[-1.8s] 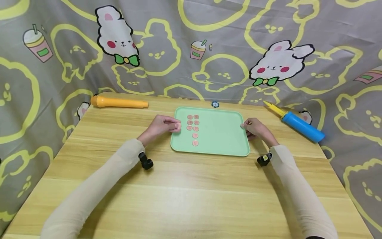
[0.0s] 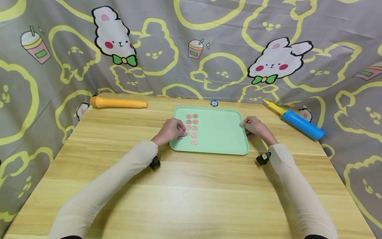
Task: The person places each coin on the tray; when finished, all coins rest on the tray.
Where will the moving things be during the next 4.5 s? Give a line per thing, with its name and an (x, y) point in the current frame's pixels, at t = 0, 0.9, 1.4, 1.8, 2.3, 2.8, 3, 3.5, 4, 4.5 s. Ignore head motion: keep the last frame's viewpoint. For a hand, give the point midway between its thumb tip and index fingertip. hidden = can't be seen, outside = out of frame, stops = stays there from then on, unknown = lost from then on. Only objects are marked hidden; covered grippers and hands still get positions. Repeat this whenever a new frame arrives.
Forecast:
copper coin: hidden hidden hidden (167, 126) (167, 124) (166, 124) (166, 124) (167, 122) (175, 127) (182, 139)
left hand: (186, 134) (181, 116) (170, 112) (169, 123) (166, 125) (166, 125) (166, 125) (167, 120) (176, 127) (183, 138)

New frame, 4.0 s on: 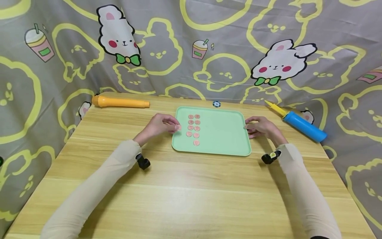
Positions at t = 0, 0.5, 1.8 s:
copper coin: (178, 127) (185, 139) (185, 141)
left hand: (179, 127) (186, 138) (184, 139)

